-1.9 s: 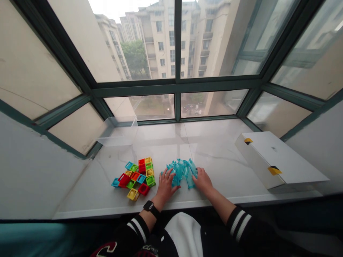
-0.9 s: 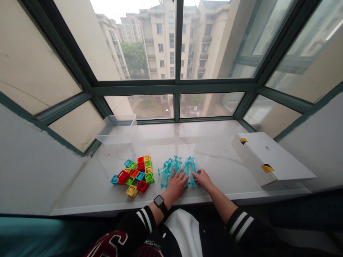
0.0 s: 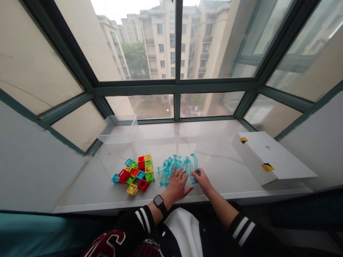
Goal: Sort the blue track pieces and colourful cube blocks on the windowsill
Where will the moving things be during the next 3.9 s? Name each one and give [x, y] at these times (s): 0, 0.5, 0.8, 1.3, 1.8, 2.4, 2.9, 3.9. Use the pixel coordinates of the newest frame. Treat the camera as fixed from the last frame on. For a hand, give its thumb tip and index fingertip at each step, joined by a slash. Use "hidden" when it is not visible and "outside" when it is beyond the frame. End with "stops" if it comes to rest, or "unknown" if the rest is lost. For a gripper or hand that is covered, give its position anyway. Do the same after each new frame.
long blue track piece: [195, 165] [183, 164] [184, 160] [191, 160] [176, 149] [167, 152] [165, 157] [165, 157]
cluster of colourful cube blocks: [135, 174] [135, 174] [135, 174] [135, 174] [135, 174] [134, 174] [128, 172] [128, 172]
left hand: [193, 187]/[190, 175] [174, 171]/[177, 172] [179, 170]/[176, 174] [179, 179]/[177, 177] [172, 183]/[171, 175] [162, 177]/[162, 168] [152, 173]/[152, 166] [169, 166]/[168, 158]
right hand: [191, 171]/[195, 173] [183, 171]/[185, 170] [182, 172]/[184, 169] [192, 170]/[193, 167] [184, 154]/[184, 150] [183, 154]/[180, 153] [195, 165]/[194, 161] [183, 170]/[182, 163]

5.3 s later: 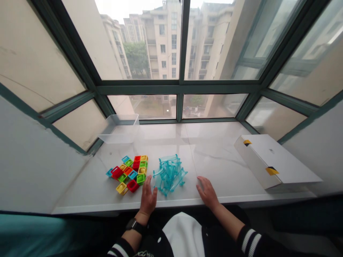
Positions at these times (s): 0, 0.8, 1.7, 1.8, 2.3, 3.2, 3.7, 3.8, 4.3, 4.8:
wavy blue track piece: hidden hidden hidden hidden [181, 180] [187, 179] [182, 181] [182, 181] [193, 164] [224, 156]
left hand: [154, 187]/[150, 176] [156, 185]/[153, 175] [157, 185]/[155, 175] [157, 185]/[155, 175] [167, 194]/[167, 182] [184, 190]/[188, 187] [182, 182]/[179, 177] [183, 182]/[180, 177] [178, 181]/[177, 177] [153, 185]/[152, 181]
right hand: [198, 184]/[197, 177] [198, 186]/[194, 181] [197, 181]/[194, 175] [193, 179]/[189, 173] [185, 179]/[181, 177] [195, 177]/[192, 170] [181, 189]/[181, 177] [182, 187]/[181, 178] [196, 179]/[197, 172] [223, 166]/[227, 164]

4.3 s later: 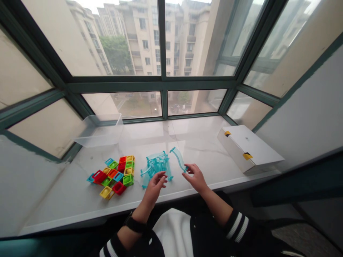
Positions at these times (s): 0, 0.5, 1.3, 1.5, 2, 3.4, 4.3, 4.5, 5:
wavy blue track piece: [179, 158] [208, 149] [206, 150] stops
straight blue track piece: [169, 170] [169, 170] [169, 170] [169, 170] [169, 170] [170, 174] [176, 178] [181, 174] [183, 172]
left hand: [165, 176]/[165, 173] [141, 185]/[140, 180] [141, 185]/[139, 179] [141, 185]/[139, 179] [141, 185]/[141, 180] [166, 181]/[169, 173] [166, 175]/[167, 173] [168, 178]/[171, 175] [166, 182]/[169, 182]
right hand: [183, 173]/[184, 166] [208, 158]/[212, 155] [206, 157]/[210, 154] [206, 157]/[210, 154] [206, 167]/[208, 162] [176, 185]/[173, 183] [184, 186]/[181, 185] [187, 183]/[184, 181] [190, 182]/[186, 179]

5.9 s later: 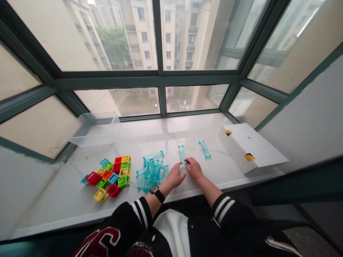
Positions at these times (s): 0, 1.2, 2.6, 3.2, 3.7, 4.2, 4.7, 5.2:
curved blue track piece: hidden hidden [164, 176] [164, 176] [164, 176] [165, 174] [173, 177] [179, 180]
left hand: [185, 174]/[182, 163] [183, 168]/[180, 159] [155, 179]/[155, 173] [138, 191]/[139, 187] [140, 191]/[141, 187] [151, 194]/[153, 187] [155, 195]/[160, 186] [154, 195]/[158, 187]
right hand: [187, 164]/[184, 162] [186, 164]/[183, 156] [193, 167]/[190, 160] [181, 165]/[182, 159] [182, 167]/[182, 159] [166, 188]/[161, 178] [174, 189]/[172, 184] [183, 190]/[177, 182]

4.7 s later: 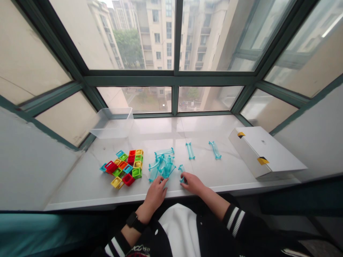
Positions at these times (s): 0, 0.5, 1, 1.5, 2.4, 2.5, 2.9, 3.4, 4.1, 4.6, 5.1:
curved blue track piece: [183, 173] [188, 176] [188, 176] [195, 165] [202, 149] stops
left hand: [165, 187]/[170, 180] [165, 187]/[169, 181] [182, 191]/[182, 182] [194, 188]/[195, 173] [205, 175]/[203, 168] [204, 176]/[203, 169] [204, 177]/[204, 171] [204, 177]/[205, 172] [163, 179]/[161, 181] [162, 184]/[163, 180] [162, 184]/[165, 180]
right hand: [183, 184]/[181, 180] [192, 186]/[186, 178] [194, 186]/[191, 183] [200, 176]/[197, 175] [205, 157]/[203, 156] [205, 157]/[203, 156] [204, 157]/[202, 156] [205, 158]/[202, 155] [205, 170]/[203, 166] [171, 175]/[163, 169] [172, 171]/[170, 170]

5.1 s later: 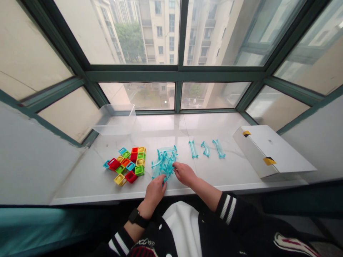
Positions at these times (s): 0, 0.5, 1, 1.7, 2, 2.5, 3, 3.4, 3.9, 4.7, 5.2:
curved blue track piece: [172, 163] [190, 164] [191, 165] [202, 155] [208, 150] stops
left hand: [165, 182]/[168, 178] [165, 181]/[165, 176] [189, 183]/[191, 172] [205, 169]/[205, 159] [211, 161]/[209, 151] [209, 158]/[205, 149] [209, 158]/[204, 149] [211, 158]/[205, 149] [210, 158]/[205, 148] [157, 169]/[156, 165] [162, 180]/[162, 175]
right hand: [175, 169]/[173, 168] [191, 173]/[194, 169] [197, 177]/[194, 169] [208, 165]/[206, 162] [213, 157]/[210, 155] [210, 154]/[208, 152] [209, 154]/[207, 152] [208, 155]/[206, 153] [209, 155]/[206, 150] [193, 170]/[189, 165] [167, 184]/[164, 177]

